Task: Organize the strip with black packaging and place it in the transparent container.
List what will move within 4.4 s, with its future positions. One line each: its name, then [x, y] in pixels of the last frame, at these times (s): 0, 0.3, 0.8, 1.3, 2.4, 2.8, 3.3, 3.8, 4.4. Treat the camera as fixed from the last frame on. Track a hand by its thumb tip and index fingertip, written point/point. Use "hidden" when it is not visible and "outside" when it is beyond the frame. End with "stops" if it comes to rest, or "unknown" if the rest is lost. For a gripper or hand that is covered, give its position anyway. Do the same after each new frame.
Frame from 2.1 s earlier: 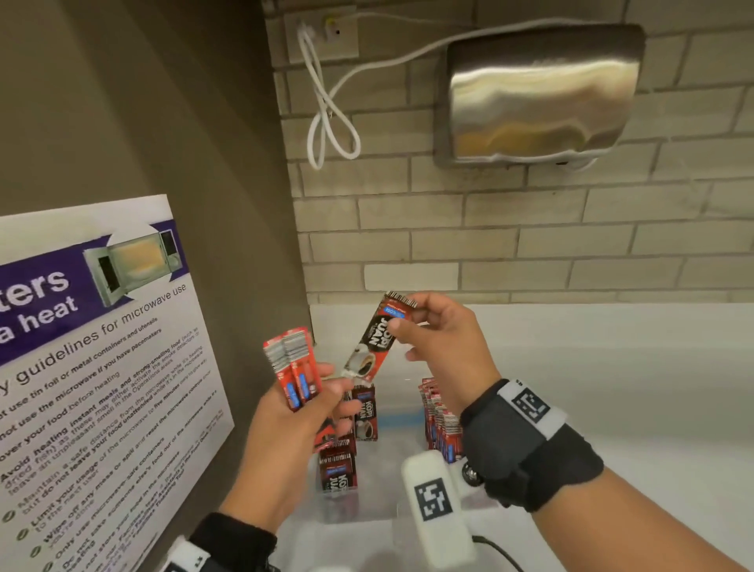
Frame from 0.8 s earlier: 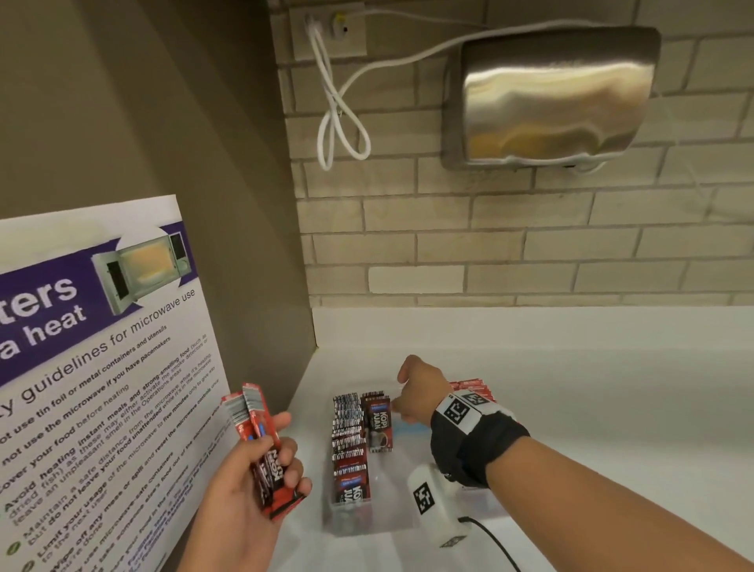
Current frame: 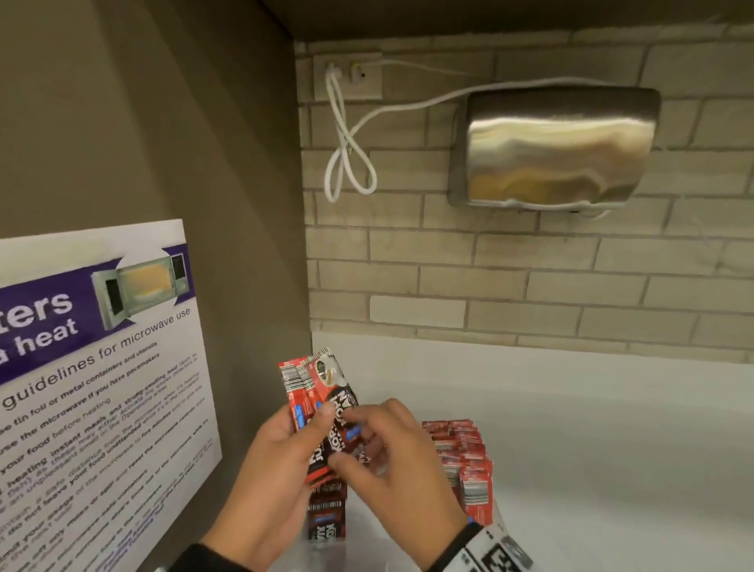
first bunch of red and black coffee sachets: [306, 413] [311, 423] [302, 429] [242, 505] [263, 529] [239, 502] [300, 442] [283, 432] [315, 435]
black and red Kopi Juan sachet: [338, 399] [343, 403] [369, 382] [366, 460] [360, 455] [358, 458] hidden hidden hidden
black and red Kopi Juan sachet: hidden hidden hidden hidden hidden hidden hidden [323, 431] [358, 411]
left hand: [335, 407]/[347, 390] [338, 409]/[347, 390] [326, 422]/[325, 402] [269, 496]/[272, 477] [289, 501]/[292, 502] [270, 476]/[275, 462] [320, 438]/[327, 422] [315, 419]/[328, 396] [346, 434]/[347, 415]
right hand: [327, 455]/[330, 417] [362, 433]/[369, 411] [371, 380]/[379, 370] [381, 454]/[386, 451] [359, 460]/[372, 477] [360, 468]/[378, 471] [320, 468]/[331, 451] [337, 462]/[320, 421] [362, 389]/[372, 356]

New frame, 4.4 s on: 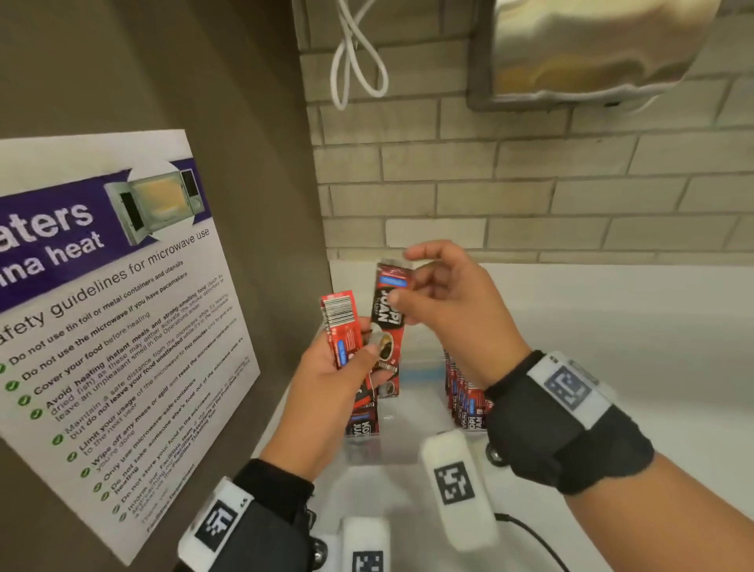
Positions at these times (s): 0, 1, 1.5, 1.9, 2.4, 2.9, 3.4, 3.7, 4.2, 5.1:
first bunch of red and black coffee sachets: [346, 342] [273, 398] [278, 402] [314, 367] [331, 365] hidden hidden hidden hidden hidden
black and red Kopi Juan sachet: [388, 316] [391, 373] [389, 373] [388, 378] [388, 378] [388, 378] hidden hidden hidden hidden
black and red Kopi Juan sachet: hidden hidden hidden hidden [337, 345] [384, 333] [394, 372] [390, 376] stops
black and red Kopi Juan sachet: hidden hidden hidden hidden hidden [325, 354] [275, 402] [266, 417] [276, 423] [306, 362]
left hand: [376, 340]/[375, 323] [294, 385]/[299, 371] [301, 388]/[306, 373] [318, 349]/[337, 330] [338, 320]/[351, 304] [360, 351]/[355, 342] [306, 384]/[301, 379] [297, 400]/[292, 393] [306, 407]/[303, 399] [306, 334]/[328, 320]
right hand: [390, 297]/[398, 263] [396, 386]/[409, 387] [394, 385]/[408, 380] [364, 357]/[372, 361] [350, 394]/[335, 349] [400, 313]/[404, 284] [400, 362]/[407, 350] [393, 381]/[405, 363] [387, 387]/[400, 397] [382, 366]/[379, 367]

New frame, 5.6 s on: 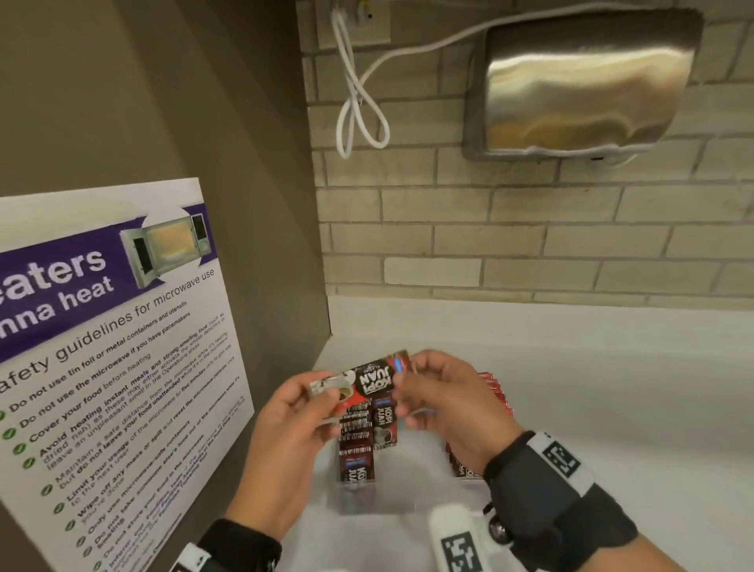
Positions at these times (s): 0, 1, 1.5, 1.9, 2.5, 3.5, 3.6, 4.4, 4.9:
black and red Kopi Juan sachet: [363, 381] [387, 412] [384, 413] [384, 413] [388, 426] stops
second bunch of red and black coffee sachets: hidden hidden hidden hidden hidden hidden [480, 447] [473, 444] [467, 439]
left hand: [338, 393]/[340, 379] [367, 491]/[356, 441] [378, 493]/[359, 446] [312, 495]/[313, 425] [350, 427]/[369, 391] [353, 442]/[375, 430] [407, 432]/[433, 418] [466, 420]/[474, 405] [452, 413]/[464, 402]
right hand: [391, 380]/[397, 376] [385, 438]/[400, 438] [382, 429]/[384, 434] [391, 438]/[393, 439] [441, 423]/[436, 421] [461, 393]/[438, 383] [487, 395]/[474, 368] [485, 450]/[495, 395] [486, 452]/[495, 392]

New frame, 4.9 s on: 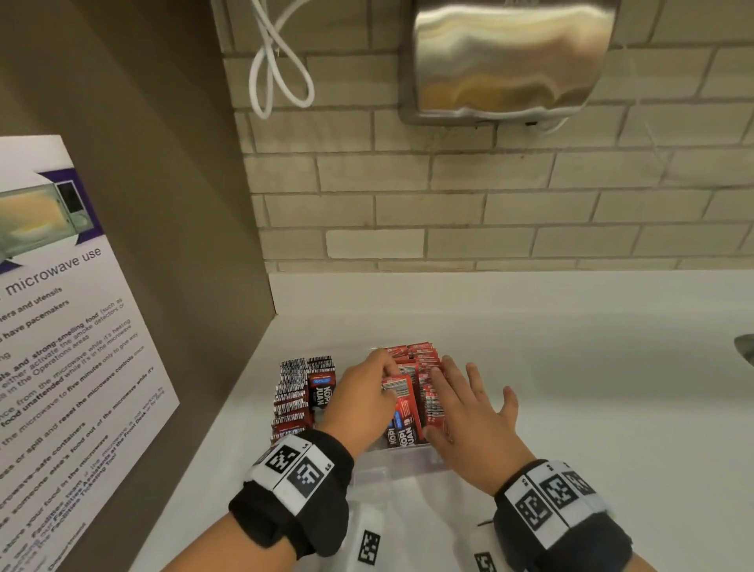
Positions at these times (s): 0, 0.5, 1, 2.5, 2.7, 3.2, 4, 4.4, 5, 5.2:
second bunch of red and black coffee sachets: [402, 410] [377, 358] [308, 363] [219, 374] [265, 397] [176, 372] [193, 386] [229, 355] [225, 346] [197, 348]
black and red Kopi Juan sachet: hidden hidden hidden [304, 389] [300, 381] [322, 404] [320, 415] stops
black and red Kopi Juan sachet: hidden hidden hidden hidden hidden hidden hidden [263, 345] [286, 357] [286, 375]
left hand: [390, 386]/[400, 374] [367, 334]/[362, 312] [317, 378]/[343, 348] [267, 388]/[258, 361] [307, 419]/[293, 378] [218, 388]/[212, 362] [243, 405]/[232, 377] [277, 363]/[278, 342] [269, 349]/[260, 334] [246, 348]/[228, 331]
right hand: [422, 420]/[432, 361] [380, 381]/[367, 327] [305, 382]/[300, 352] [353, 374]/[330, 359] [333, 342]/[336, 326] [344, 378]/[345, 371] [334, 372]/[346, 346] [262, 402]/[277, 385] [294, 403]/[295, 397] [309, 401]/[309, 376]

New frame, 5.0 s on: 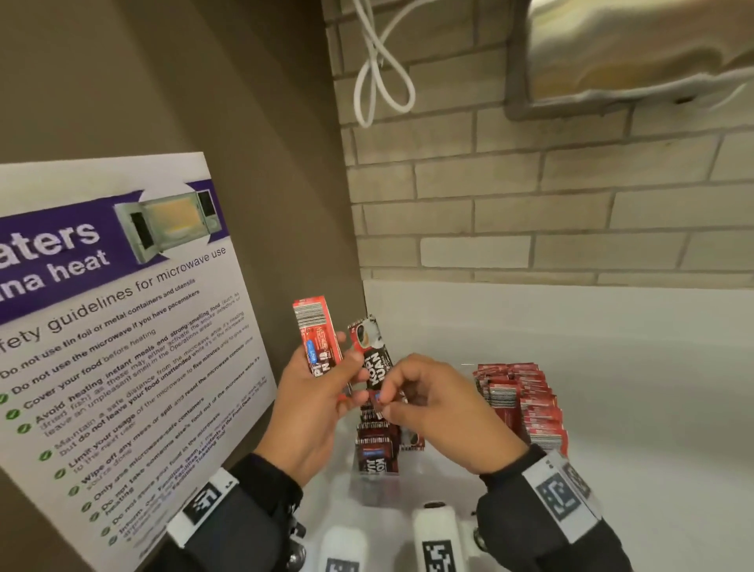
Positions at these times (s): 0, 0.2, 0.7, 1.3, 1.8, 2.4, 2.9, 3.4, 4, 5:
second bunch of red and black coffee sachets: [318, 342] [294, 341] [326, 378] [289, 395] [296, 413] [335, 368] [313, 354] [334, 376] [292, 393] [338, 376]
black and red Kopi Juan sachet: [375, 360] [374, 378] [435, 358] [412, 420] [407, 426] hidden hidden [406, 422] hidden hidden
black and red Kopi Juan sachet: hidden hidden hidden hidden hidden [362, 367] [348, 364] [391, 363] [404, 425] [404, 443]
left hand: [359, 350]/[351, 334] [338, 347]/[322, 329] [357, 388]/[354, 385] [311, 393]/[320, 385] [307, 417]/[332, 397] [356, 381]/[367, 361] [343, 360]/[352, 350] [360, 393]/[359, 369] [314, 403]/[314, 387] [355, 389]/[364, 378]
right hand: [380, 409]/[381, 402] [395, 410]/[396, 383] [459, 336]/[457, 322] [424, 386]/[419, 387] [417, 400]/[425, 380] [360, 404]/[376, 379] [359, 398]/[350, 376] [419, 351]/[429, 320] [423, 400]/[425, 397] [344, 424]/[361, 402]

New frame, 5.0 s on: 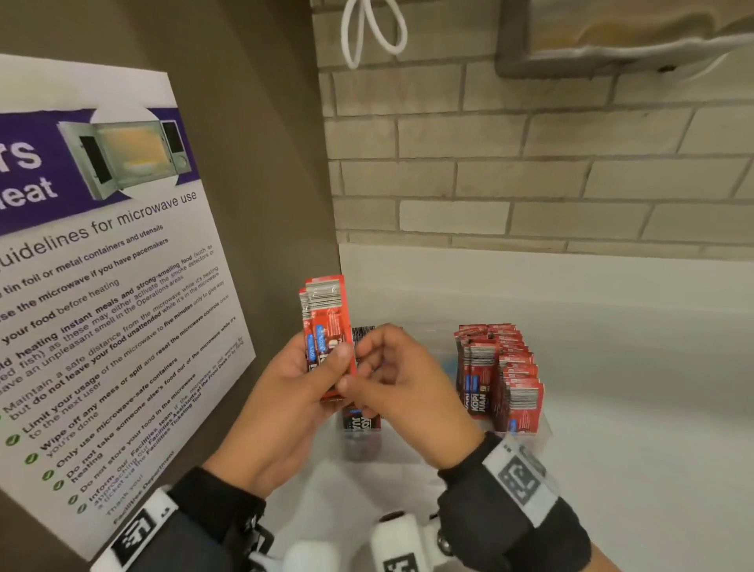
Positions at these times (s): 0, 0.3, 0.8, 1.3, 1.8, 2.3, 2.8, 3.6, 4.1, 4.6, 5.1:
black and red Kopi Juan sachet: hidden [376, 308] [354, 359] [429, 319] [390, 386] [389, 394] [389, 394] [389, 394] hidden hidden hidden
black and red Kopi Juan sachet: hidden [321, 331] [288, 312] [301, 332] [267, 349] [287, 355] [312, 339] [409, 336] [391, 391] [391, 394] [402, 396]
left hand: [346, 346]/[355, 336] [327, 326]/[351, 313] [314, 311]/[321, 308] [321, 331]/[326, 324] [288, 347]/[293, 340] [302, 364]/[309, 340] [302, 297]/[337, 316] [351, 376]/[320, 325] [371, 438]/[364, 385] [373, 448]/[363, 392] [390, 347]/[426, 326]
right hand: [334, 382]/[350, 359] [368, 355]/[385, 364] [378, 377]/[384, 358] [443, 306]/[442, 289] [401, 363]/[403, 363] [403, 356]/[419, 345] [336, 385]/[351, 394] [416, 325]/[418, 317] [401, 380]/[407, 370] [391, 394]/[408, 356] [482, 318]/[484, 277]

